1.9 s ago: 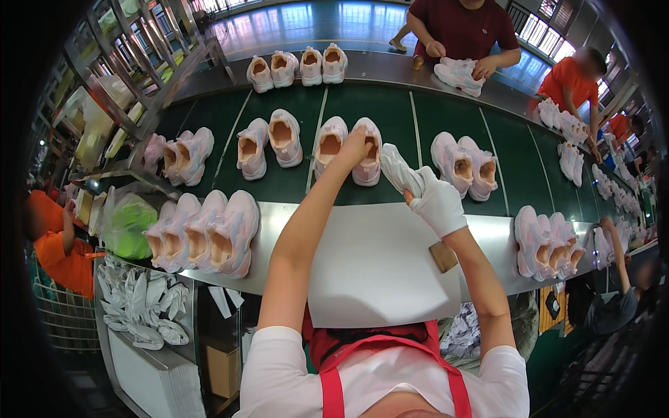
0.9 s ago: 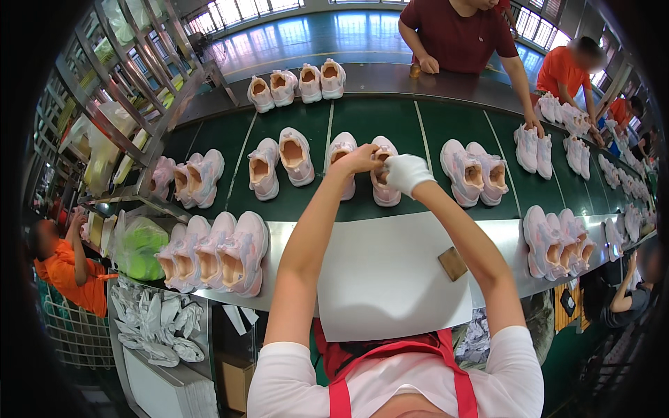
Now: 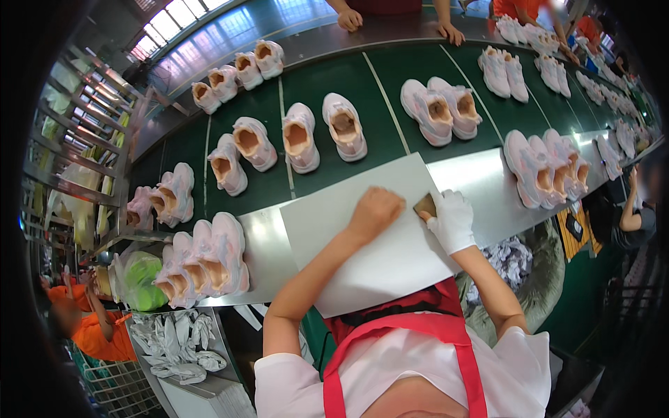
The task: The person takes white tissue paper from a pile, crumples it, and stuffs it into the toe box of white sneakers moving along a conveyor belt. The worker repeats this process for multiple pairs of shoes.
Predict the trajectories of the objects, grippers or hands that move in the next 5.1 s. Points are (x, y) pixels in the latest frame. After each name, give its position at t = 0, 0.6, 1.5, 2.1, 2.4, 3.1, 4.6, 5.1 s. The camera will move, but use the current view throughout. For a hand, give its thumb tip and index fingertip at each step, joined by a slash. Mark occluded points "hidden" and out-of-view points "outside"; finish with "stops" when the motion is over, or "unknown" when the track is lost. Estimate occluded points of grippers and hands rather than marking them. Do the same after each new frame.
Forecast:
white tissue paper sheet: (371, 242) (381, 250) (370, 257) (432, 225) (389, 280) (360, 235) (331, 127) hidden
white and pink sneaker: (300, 137) (300, 137) (300, 137) (300, 137) (300, 137) (300, 137) (335, 134) (337, 133)
left hand: (399, 209)/(399, 201) (396, 223)/(397, 218) (360, 231)/(353, 192) (349, 243)/(358, 216) (377, 254)/(409, 239) (360, 227)/(355, 207) (332, 108)/(336, 110) (342, 134)/(334, 108)
right hand: (427, 215)/(436, 197) (422, 210)/(426, 204) (369, 282)/(373, 208) (435, 239)/(432, 219) (376, 323)/(366, 320) (363, 244)/(364, 205) (341, 134)/(344, 133) (349, 127)/(350, 108)

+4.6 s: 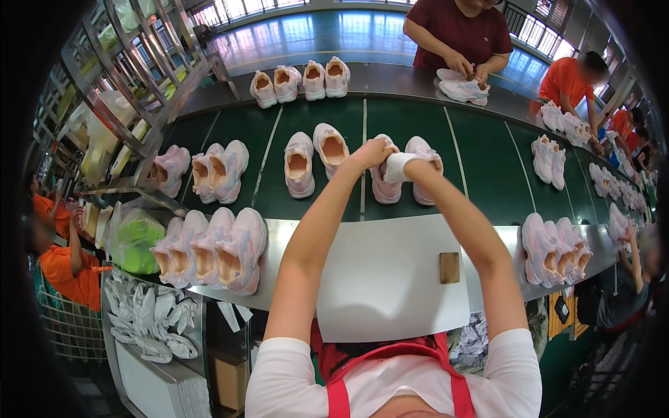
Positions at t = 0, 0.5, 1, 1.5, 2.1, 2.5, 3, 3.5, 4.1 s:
white tissue paper sheet: (391, 278) (391, 278) (391, 278) (391, 278) (399, 297) (416, 295) (441, 283) (434, 304) (390, 319)
small brown block: (448, 268) (448, 268) (448, 268) (430, 254) (438, 252) (434, 250) (442, 260) stops
white and pink sneaker: (386, 172) (388, 172) (397, 171) (420, 172) stops
left hand: (392, 148)/(393, 151) (391, 174)/(390, 147) (395, 164)/(393, 139) (413, 267)/(420, 264) (401, 268)/(406, 261) (405, 261)/(408, 260) (368, 244)/(377, 225) (412, 284)/(383, 213) (367, 244)/(407, 248)
right hand: (391, 174)/(393, 174) (400, 170)/(406, 154) (435, 214)/(447, 191) (431, 259)/(433, 254) (438, 253)/(439, 251) (428, 258)/(432, 250) (420, 311)/(471, 250) (409, 284)/(412, 249) (394, 353)/(380, 358)

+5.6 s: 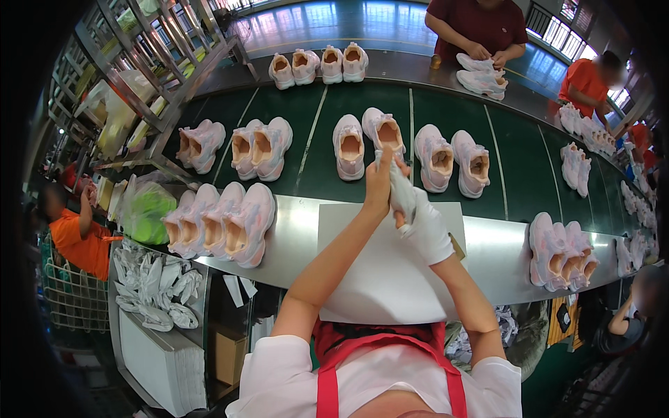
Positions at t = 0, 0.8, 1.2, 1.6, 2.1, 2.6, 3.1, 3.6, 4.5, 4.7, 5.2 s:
white tissue paper sheet: (399, 188) (395, 150) hidden hidden hidden hidden hidden hidden hidden hidden hidden
white tissue paper sheet: (387, 270) (387, 270) (387, 270) (387, 270) (387, 270) (393, 269) (396, 277) (392, 299) (400, 287) (426, 254) (398, 232)
white and pink sneaker: (384, 134) (394, 162) (396, 159) (399, 160) (411, 160) stops
left hand: (386, 150)/(396, 166) (396, 137)/(394, 138) (394, 164)/(393, 142) (391, 152)/(392, 135) (416, 258)/(422, 254) (416, 256)/(421, 251) (417, 255)/(419, 252) (426, 249)/(428, 205) (417, 257)/(436, 244) (433, 236)/(439, 221) (417, 246)/(406, 194)
right hand: (396, 215)/(410, 190) (402, 175)/(398, 170) (408, 157)/(415, 143) (415, 161)/(416, 148) (444, 248)/(450, 242) (445, 252)/(449, 246) (448, 250)/(452, 239) (402, 292)/(423, 235) (403, 315)/(382, 311) (412, 285)/(419, 256) (401, 233)/(419, 190)

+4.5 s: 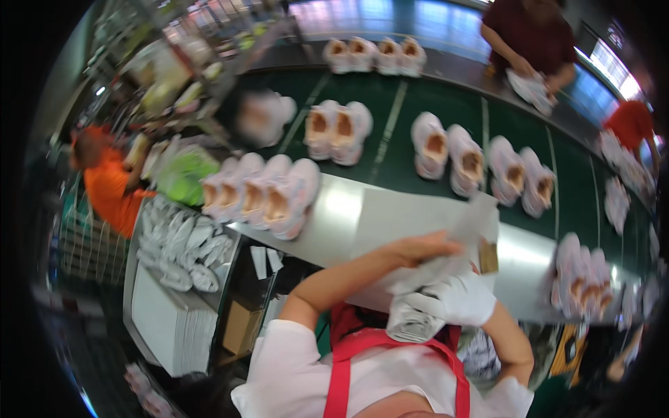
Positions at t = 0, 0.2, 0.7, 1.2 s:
white tissue paper sheet: (434, 277) (466, 245) (446, 217) (445, 204)
left hand: (456, 248)/(473, 242) (473, 231)/(479, 218) (459, 236)/(453, 185) (461, 194)/(444, 179)
right hand: (431, 307)/(412, 299) (445, 276)/(457, 247) (443, 223)/(466, 183) (437, 232)/(460, 191)

